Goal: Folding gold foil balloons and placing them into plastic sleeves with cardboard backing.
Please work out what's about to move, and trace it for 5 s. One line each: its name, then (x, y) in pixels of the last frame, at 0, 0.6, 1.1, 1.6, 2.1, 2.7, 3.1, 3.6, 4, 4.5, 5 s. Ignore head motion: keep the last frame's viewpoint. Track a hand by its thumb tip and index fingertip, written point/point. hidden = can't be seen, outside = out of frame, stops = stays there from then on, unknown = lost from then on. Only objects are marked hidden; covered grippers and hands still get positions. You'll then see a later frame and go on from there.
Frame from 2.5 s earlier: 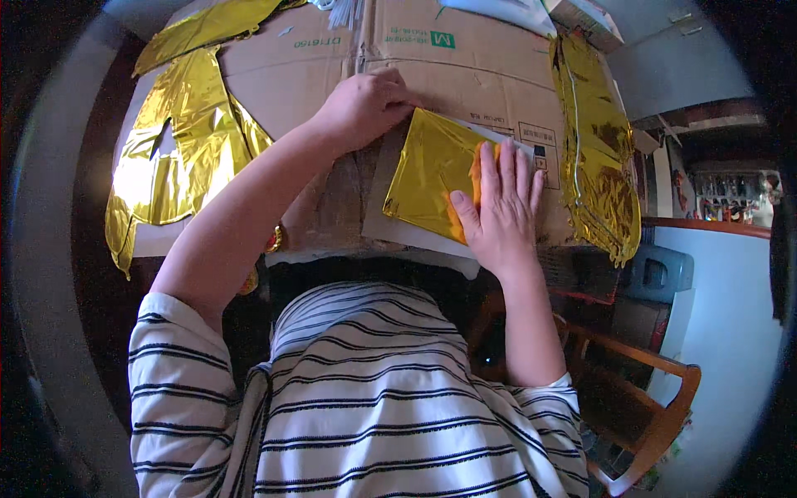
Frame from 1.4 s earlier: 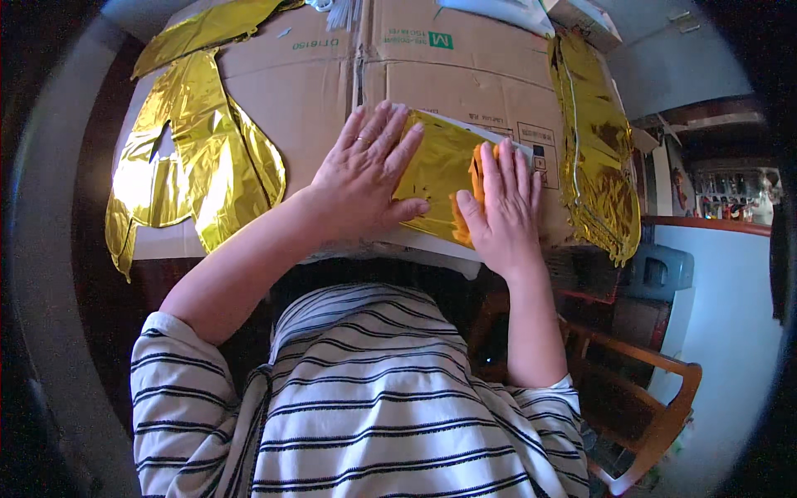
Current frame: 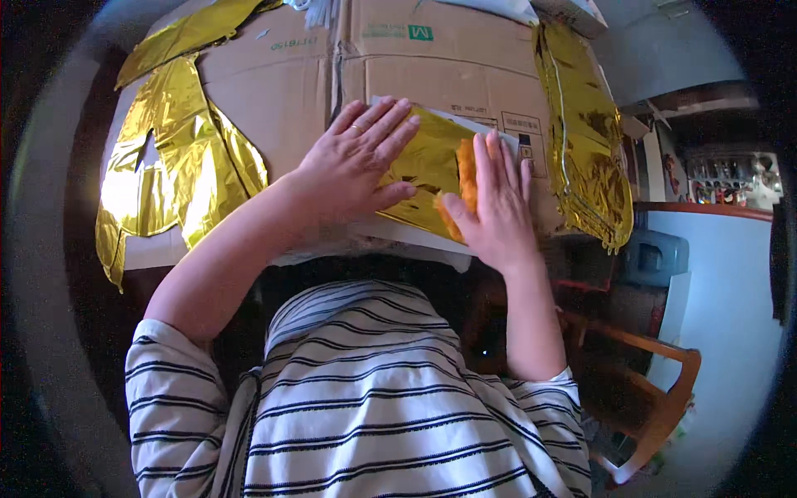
left hand: (408, 185)/(413, 117) (418, 196)/(414, 123) (380, 211)/(398, 106) (379, 207)/(401, 108) unknown
right hand: (449, 193)/(482, 134) (467, 191)/(489, 141) (458, 229)/(494, 140) (519, 180)/(535, 118) (528, 150)/(526, 111) (447, 177)/(472, 127) (440, 179)/(464, 131) stops

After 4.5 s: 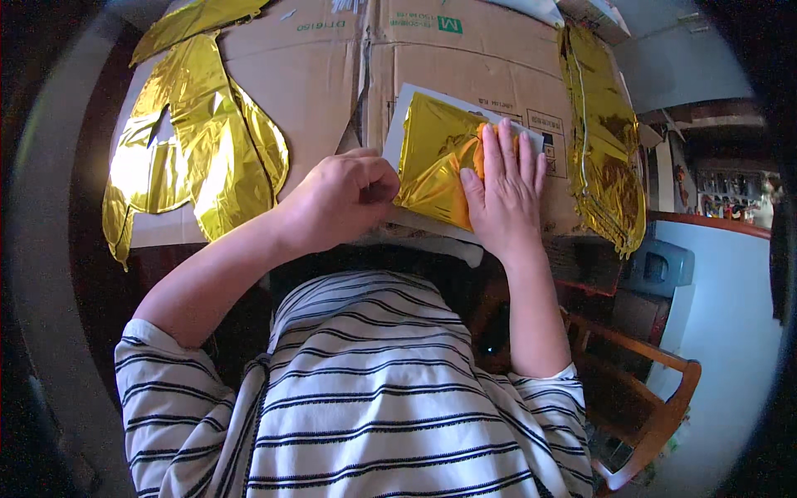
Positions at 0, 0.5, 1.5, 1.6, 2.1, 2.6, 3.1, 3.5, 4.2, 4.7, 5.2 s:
left hand: (384, 209)/(384, 193) (383, 210)/(389, 197) (396, 199)/(396, 198) (391, 198)/(396, 197) (401, 183)/(398, 169) (399, 179)/(396, 166) (401, 208)/(425, 184) (363, 263)/(398, 207) (468, 184)/(441, 105) (424, 178)/(402, 63) (439, 167)/(457, 94)

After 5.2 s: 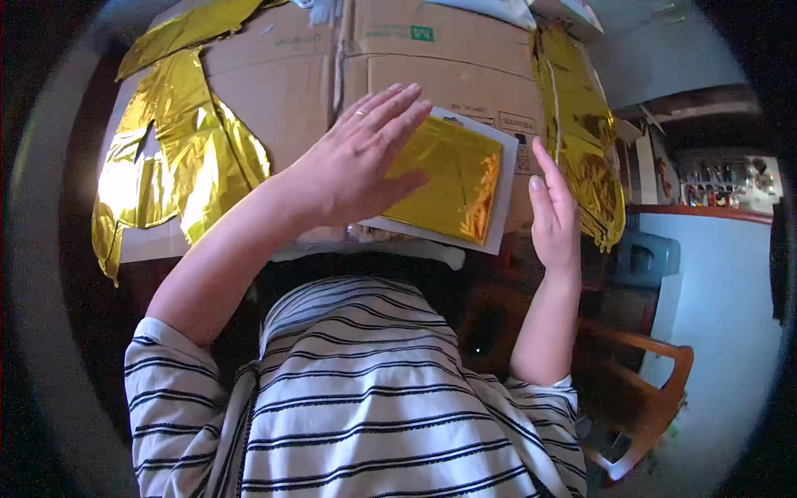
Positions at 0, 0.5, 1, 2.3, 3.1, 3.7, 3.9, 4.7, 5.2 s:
folded gold foil balloon: (438, 177) (438, 177) (438, 177) (419, 157) (430, 162) stops
white cardboard backing card: (437, 178) (437, 178) (437, 178) (419, 159) (428, 161) stops
clear plastic sleeve with warning text: hidden hidden hidden hidden outside outside outside (432, 18) (365, 34)
left hand: (413, 172)/(428, 101) (333, 138)/(342, 71) (295, 179)/(299, 134) (420, 191)/(399, 119) (334, 139)/(327, 70) outside outside outside outside
right hand: (536, 177)/(536, 143) (559, 194)/(562, 164) (533, 201)/(540, 174) (439, 158)/(459, 108) (479, 5)/(481, 4) outside (577, 5)/outside outside outside

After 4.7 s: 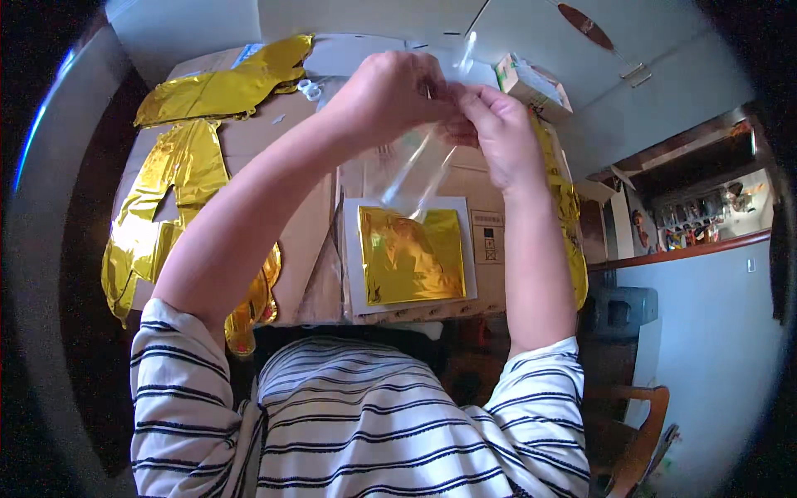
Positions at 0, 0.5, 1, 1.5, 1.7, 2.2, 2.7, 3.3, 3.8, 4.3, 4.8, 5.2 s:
folded gold foil balloon: (412, 255) (412, 255) (412, 255) (412, 255) (412, 255) (412, 255) (412, 255) (412, 255) (412, 255) (431, 290) (432, 292) (464, 330)
white cardboard backing card: (411, 255) (411, 255) (411, 255) (411, 255) (411, 255) (411, 255) (411, 255) (411, 255) (411, 255) (427, 288) (426, 288) (456, 325)
clear plastic sleeve with warning text: (417, 143) (363, 145) (345, 129) (374, 134) (397, 150) (421, 168) (453, 162) (446, 156) (428, 152) (430, 160) (428, 175) (443, 200)
left hand: (453, 109)/(427, 97) (351, 95)/(328, 54) (309, 87)/(307, 78) (404, 86)/(407, 86) (440, 131)/(447, 111) (416, 165)/(411, 159) (426, 145)/(420, 141) (430, 155)/(432, 147) (411, 144)/(408, 141) (403, 150)/(404, 145) (393, 181)/(400, 172) (415, 204)/(408, 197)
right hand: (455, 92)/(445, 98) (476, 70)/(478, 67) (505, 99)/(510, 103) (420, 105)/(402, 101) (461, 109)/(432, 107) (447, 165)/(444, 162) (484, 179)/(488, 168) (476, 181)/(494, 164) (481, 232)/(482, 212) (475, 336)/(492, 311) (447, 328)/(436, 314) (478, 361)/(475, 353)

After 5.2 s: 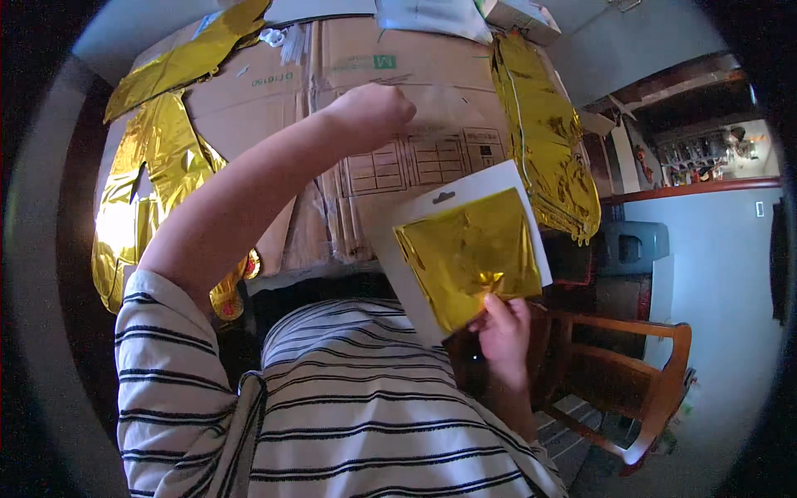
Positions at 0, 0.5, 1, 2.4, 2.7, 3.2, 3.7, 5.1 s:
folded gold foil balloon: (471, 259) (447, 212) (434, 205) (400, 174) (394, 165) (393, 146) (382, 138) (387, 159)
white cardboard backing card: (461, 254) (437, 212) (426, 204) (396, 174) (396, 174) (396, 173) (387, 165) (396, 178)
clear plastic sleeve with warning text: (430, 118) (412, 139) (412, 150) (397, 165) (395, 161) (392, 151) (390, 138) (383, 146)
left hand: (399, 126)/(391, 120) (396, 165)/(390, 160) (398, 177)/(397, 165) (382, 240)/(390, 216) (372, 221)/(380, 200) (361, 163)/(359, 153) (358, 171)/(372, 158) (350, 200)/(344, 194)
right hand: (490, 293)/(485, 284) (473, 248)/(467, 239) (447, 239)/(443, 227) (416, 221)/(416, 204) (412, 214)/(409, 199) (407, 209)/(406, 197) (397, 205)/(400, 187) (424, 210)/(413, 204)

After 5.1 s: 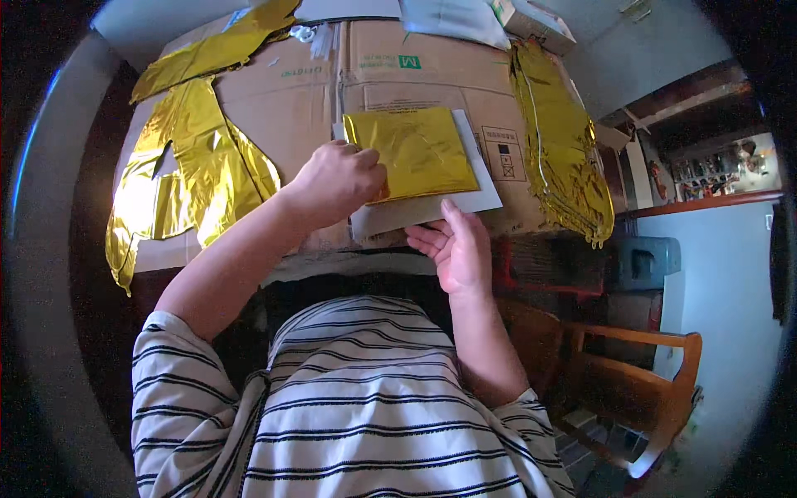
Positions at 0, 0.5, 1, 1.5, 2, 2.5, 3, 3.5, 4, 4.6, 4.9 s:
folded gold foil balloon: (410, 153) (420, 199) (406, 192) (417, 235) (388, 284) (389, 279) (391, 286) (388, 240) (397, 223) (389, 208) (394, 217)
white cardboard backing card: (417, 172) (426, 217) (412, 210) (422, 249) (389, 299) (389, 301) (392, 304) (387, 260) (394, 244) (385, 226) (388, 225)
clear plastic sleeve with warning text: (406, 139) (421, 182) (411, 177) (417, 212) (387, 256) (386, 258) (390, 268) (387, 232) (394, 221) (386, 214) (390, 221)
left hand: (373, 190)/(367, 183) (393, 236)/(393, 223) (384, 229)/(357, 155) (363, 297)/(363, 233) (343, 306)/(341, 262) (352, 327)/(328, 266) (350, 374)/(314, 268) (340, 328)/(298, 235) (353, 316)/(319, 233) (345, 301)/(306, 234) (344, 296)/(304, 237)
right hand: (444, 202)/(433, 198) (455, 247)/(447, 239) (439, 245)/(420, 241) (480, 249)/(475, 241) (456, 299)/(447, 286) (445, 306)/(444, 288) (454, 319)/(452, 310) (451, 299)/(447, 278) (456, 285)/(452, 276) (455, 284)/(447, 275) (440, 288)/(429, 277)

